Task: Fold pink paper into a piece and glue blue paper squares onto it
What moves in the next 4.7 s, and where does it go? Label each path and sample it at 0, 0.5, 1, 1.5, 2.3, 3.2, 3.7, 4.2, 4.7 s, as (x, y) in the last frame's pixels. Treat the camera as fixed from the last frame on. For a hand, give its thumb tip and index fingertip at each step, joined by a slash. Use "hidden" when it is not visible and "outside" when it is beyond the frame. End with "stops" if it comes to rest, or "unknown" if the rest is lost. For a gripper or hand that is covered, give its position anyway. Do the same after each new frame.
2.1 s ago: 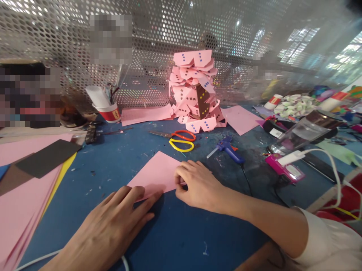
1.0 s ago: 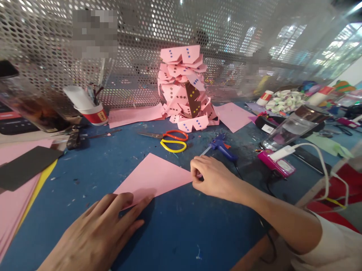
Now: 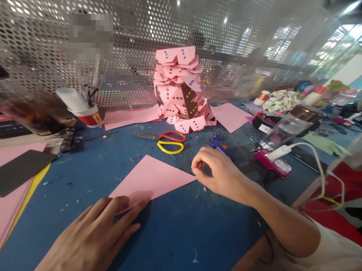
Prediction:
left hand: (135, 225)/(147, 197) (138, 218)/(151, 201) (148, 195)/(149, 200) (148, 194)/(150, 197) (141, 197)/(142, 204) (128, 205)/(129, 210) (118, 210)/(119, 214) (102, 217)/(105, 219) (82, 222)/(85, 225)
right hand: (199, 168)/(198, 171) (176, 190)/(174, 193) (176, 189)/(175, 191) (176, 188)/(174, 190) (177, 188)/(175, 190) stops

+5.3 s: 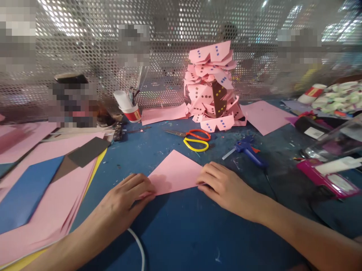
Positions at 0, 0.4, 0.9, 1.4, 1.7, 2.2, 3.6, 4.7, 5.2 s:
left hand: (153, 194)/(156, 194) (152, 195)/(156, 194) (152, 195)/(153, 197) (152, 193)/(152, 195) (153, 191)/(152, 192) (152, 191)/(150, 191) (139, 191)/(135, 192) (128, 184)/(129, 191) (131, 193)/(138, 199)
right hand: (201, 185)/(199, 187) (200, 185)/(200, 187) (199, 183)/(199, 186) (200, 185)/(203, 189) (200, 182)/(205, 185) (202, 181)/(206, 184) (207, 180)/(211, 183) (215, 178)/(217, 182) (220, 176)/(218, 181)

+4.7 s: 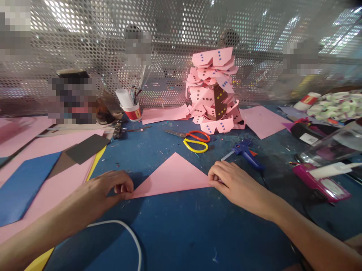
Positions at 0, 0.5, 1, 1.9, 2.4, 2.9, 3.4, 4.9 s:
left hand: (127, 182)/(127, 190) (130, 192)/(136, 198) (135, 197)/(137, 204) (139, 203)/(156, 200) (148, 201)/(162, 194) (157, 206)/(167, 193) (162, 210)/(171, 193) (171, 216)/(177, 193)
right hand: (214, 179)/(215, 184) (219, 177)/(217, 183) (213, 185)/(204, 188) (208, 188)/(201, 193) (207, 190)/(197, 191) (205, 193)/(194, 193) (203, 196)/(189, 191) (203, 198)/(182, 190)

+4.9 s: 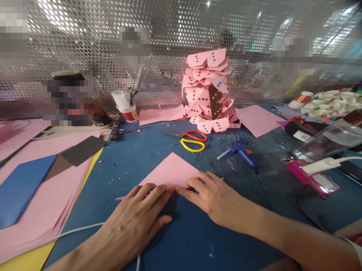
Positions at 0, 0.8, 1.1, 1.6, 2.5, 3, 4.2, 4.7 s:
left hand: (169, 214)/(175, 192) (170, 217)/(174, 193) (171, 216)/(172, 194) (169, 214)/(170, 194) (160, 198)/(167, 195) (164, 196)/(168, 197) (172, 192)/(165, 197) (165, 193)/(165, 196)
right hand: (200, 196)/(179, 189) (199, 196)/(183, 190) (200, 197)/(186, 192) (201, 195)/(188, 192) (192, 187)/(193, 189) (193, 189)/(196, 191) (188, 192)/(191, 188) (195, 192)/(192, 188)

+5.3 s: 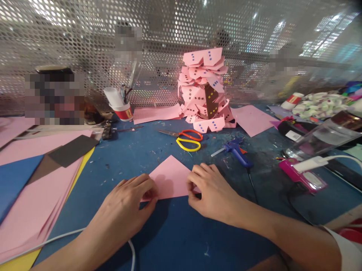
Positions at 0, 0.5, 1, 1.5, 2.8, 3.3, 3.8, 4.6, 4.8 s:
left hand: (153, 196)/(154, 199) (150, 196)/(150, 200) (144, 197)/(143, 201) (143, 197)/(141, 202) (124, 201)/(123, 206) (117, 199)/(115, 205) (115, 202)/(115, 205) (136, 203)/(140, 203) (136, 202)/(142, 202)
right hand: (195, 191)/(193, 192) (199, 190)/(196, 192) (201, 189)/(198, 191) (202, 191)/(200, 192) (206, 189)/(203, 191) (209, 188)/(207, 191) (216, 186)/(211, 189) (191, 192)/(192, 194) (190, 193)/(192, 195)

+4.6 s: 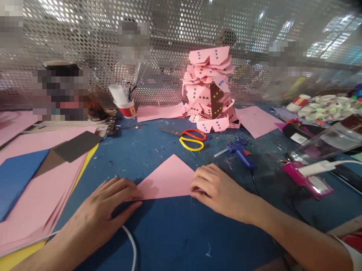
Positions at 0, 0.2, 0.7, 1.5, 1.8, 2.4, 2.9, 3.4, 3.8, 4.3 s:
left hand: (139, 200)/(142, 200) (139, 199)/(144, 199) (139, 198)/(143, 196) (141, 202)/(146, 200) (141, 202)/(146, 199) (145, 197)/(145, 200) (146, 194)/(143, 200) (147, 194)/(144, 199) stops

